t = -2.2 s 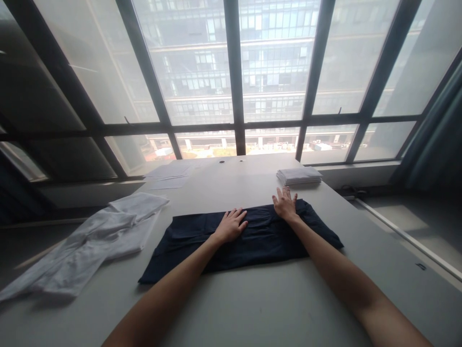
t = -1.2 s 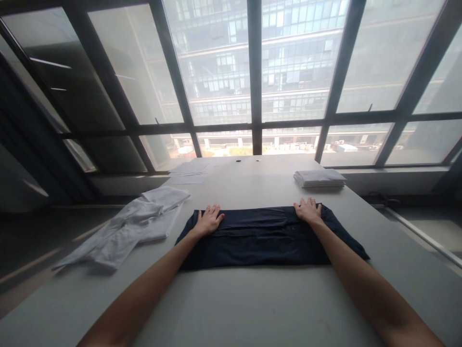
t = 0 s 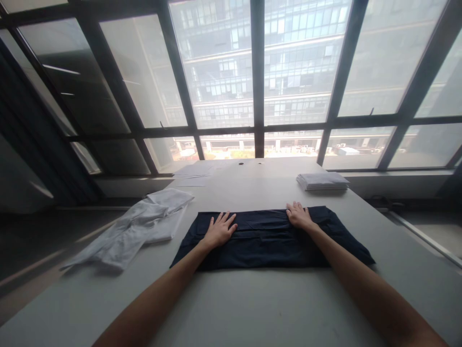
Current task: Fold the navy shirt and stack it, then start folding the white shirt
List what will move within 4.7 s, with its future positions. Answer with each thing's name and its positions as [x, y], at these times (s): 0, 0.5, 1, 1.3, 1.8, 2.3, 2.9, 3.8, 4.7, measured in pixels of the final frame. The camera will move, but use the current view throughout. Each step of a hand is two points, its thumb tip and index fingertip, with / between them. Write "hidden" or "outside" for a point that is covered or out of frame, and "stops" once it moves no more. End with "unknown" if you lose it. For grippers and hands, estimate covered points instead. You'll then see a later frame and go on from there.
right hand: [287, 210]/[287, 205] [285, 207]/[285, 199] [280, 213]/[280, 206] [280, 213]/[280, 206] [280, 213]/[280, 206] [279, 212]/[279, 205] [292, 206]/[297, 202] [281, 211]/[285, 204] [295, 204]/[302, 201]

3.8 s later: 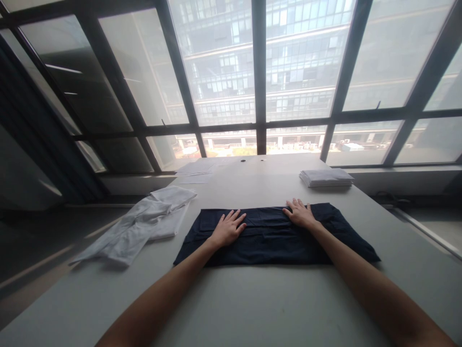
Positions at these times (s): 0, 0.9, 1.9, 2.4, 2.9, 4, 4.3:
right hand: [283, 208]/[287, 201] [297, 201]/[305, 198] [283, 210]/[285, 202] [283, 210]/[285, 203] [283, 210]/[285, 203] [282, 205]/[282, 197] [269, 219]/[269, 208]

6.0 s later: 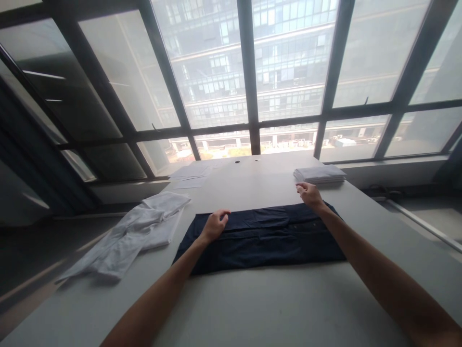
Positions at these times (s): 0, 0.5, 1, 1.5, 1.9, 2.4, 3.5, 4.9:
navy shirt: [263, 238] [268, 235] [268, 234] [262, 233] [251, 235] [247, 236] stops
left hand: [227, 214]/[232, 213] [282, 231]/[285, 218] [297, 233]/[295, 220] [290, 210]/[292, 207] [290, 213]/[286, 210] [276, 218]/[277, 211] [320, 277]/[327, 252] [282, 225]/[282, 212]
right hand: [299, 187]/[296, 185] [331, 211]/[339, 215] [340, 218]/[336, 214] [312, 200]/[312, 197] [298, 203]/[295, 204] [288, 221]/[286, 209] [292, 215]/[287, 207] [285, 209]/[282, 201]

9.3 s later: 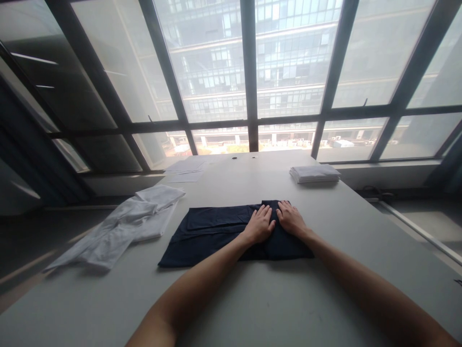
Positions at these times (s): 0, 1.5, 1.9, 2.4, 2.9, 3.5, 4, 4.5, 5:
navy shirt: [236, 231] [236, 231] [239, 236] [241, 235] stops
left hand: [275, 222]/[273, 209] [190, 225]/[183, 226] [194, 225]/[181, 232] unknown

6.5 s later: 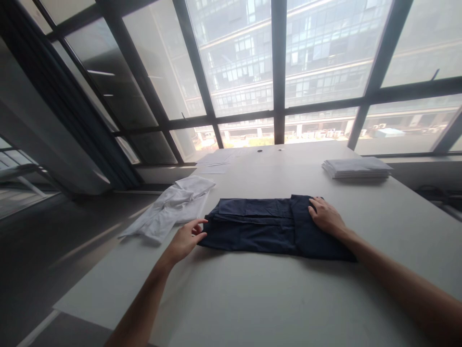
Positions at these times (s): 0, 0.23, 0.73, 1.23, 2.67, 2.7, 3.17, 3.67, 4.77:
navy shirt: [272, 227] [273, 227] [273, 227] [274, 227] [272, 227] [272, 227] [273, 227] [283, 226] [292, 227]
left hand: [209, 234]/[209, 223] [206, 241]/[207, 233] [216, 223]/[213, 224] [229, 235]/[235, 224] [219, 218]/[212, 220] [219, 218]/[212, 221] [220, 213]/[222, 212] [244, 199]/[242, 188] [273, 221]/[271, 209]

